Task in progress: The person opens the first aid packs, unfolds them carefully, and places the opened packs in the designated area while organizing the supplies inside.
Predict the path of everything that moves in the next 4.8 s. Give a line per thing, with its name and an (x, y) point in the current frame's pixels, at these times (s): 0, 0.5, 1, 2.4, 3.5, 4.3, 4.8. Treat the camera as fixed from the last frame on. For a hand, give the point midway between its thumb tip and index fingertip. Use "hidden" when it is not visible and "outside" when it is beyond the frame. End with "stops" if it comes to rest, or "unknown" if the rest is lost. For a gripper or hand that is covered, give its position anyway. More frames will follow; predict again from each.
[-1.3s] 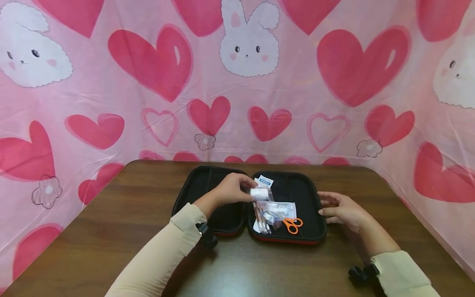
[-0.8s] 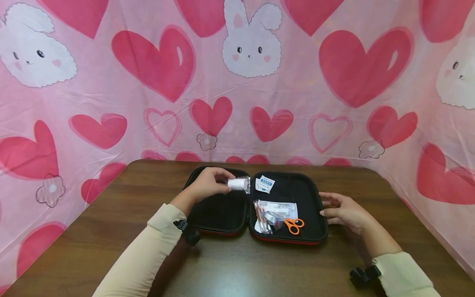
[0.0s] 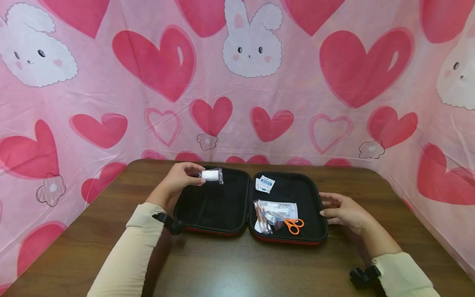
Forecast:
wrapped white gauze roll: (211, 175) (198, 175) (200, 179) (216, 184) (222, 178) stops
left hand: (203, 177) (192, 175) (193, 177) (208, 186) (213, 178) (211, 176) (214, 172)

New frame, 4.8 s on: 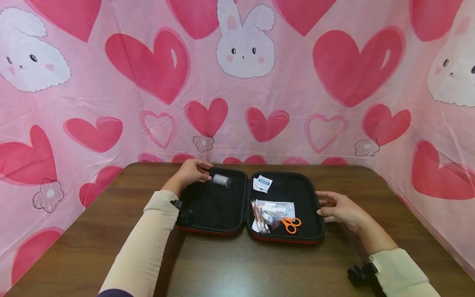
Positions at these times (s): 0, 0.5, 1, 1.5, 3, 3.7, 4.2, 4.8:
tape roll in clear wrapper: (268, 218) (268, 218) (268, 218) (268, 218) (267, 206) (248, 200) (232, 199) (217, 199)
left hand: (210, 173) (223, 176) (241, 183) (258, 199) (267, 206) (252, 199) (237, 199) (219, 197)

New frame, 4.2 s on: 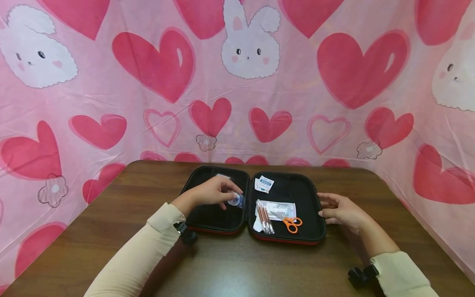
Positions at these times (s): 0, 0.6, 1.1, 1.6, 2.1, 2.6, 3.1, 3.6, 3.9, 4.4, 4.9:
tape roll in clear wrapper: (235, 199) (219, 198) (210, 189) (199, 184) (196, 187) (200, 188) (207, 190) (214, 191) (215, 192) stops
left hand: (239, 198) (221, 196) (209, 186) (197, 180) (194, 183) (199, 186) (205, 188) (208, 190) (210, 190) (211, 189) (210, 181)

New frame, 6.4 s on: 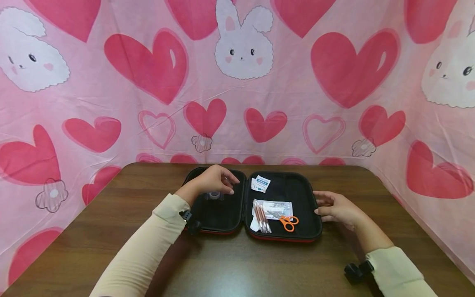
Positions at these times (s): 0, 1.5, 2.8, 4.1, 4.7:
clear pack of cotton swabs: (260, 216) (262, 216) (243, 204) (212, 199) (195, 201)
left hand: (235, 190) (261, 213) (235, 202) (202, 197) (181, 199)

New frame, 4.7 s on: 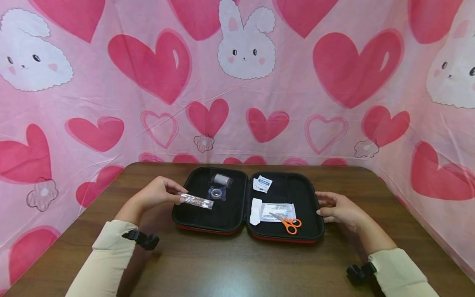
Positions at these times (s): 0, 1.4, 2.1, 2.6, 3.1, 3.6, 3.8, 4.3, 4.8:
clear pack of cotton swabs: (197, 200) (184, 200) (196, 200) (208, 204) (218, 206) stops
left hand: (184, 198) (172, 199) (184, 198) (194, 200) (200, 205) (202, 203) (200, 201) (202, 193) (214, 188)

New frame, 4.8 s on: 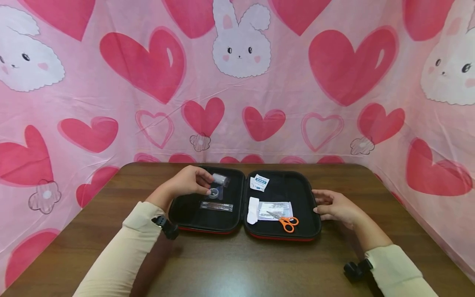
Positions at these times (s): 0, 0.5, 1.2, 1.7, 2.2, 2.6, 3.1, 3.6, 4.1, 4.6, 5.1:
white and blue wipe packet: (261, 181) (261, 181) (261, 181) (261, 181) (261, 182) (262, 183) (262, 186) (259, 187) (254, 183) (242, 178) (230, 179)
left hand: (210, 188) (225, 183) (241, 177) (253, 178) (261, 179) (261, 183) (261, 187) (261, 186) (255, 180) (241, 173) (228, 174)

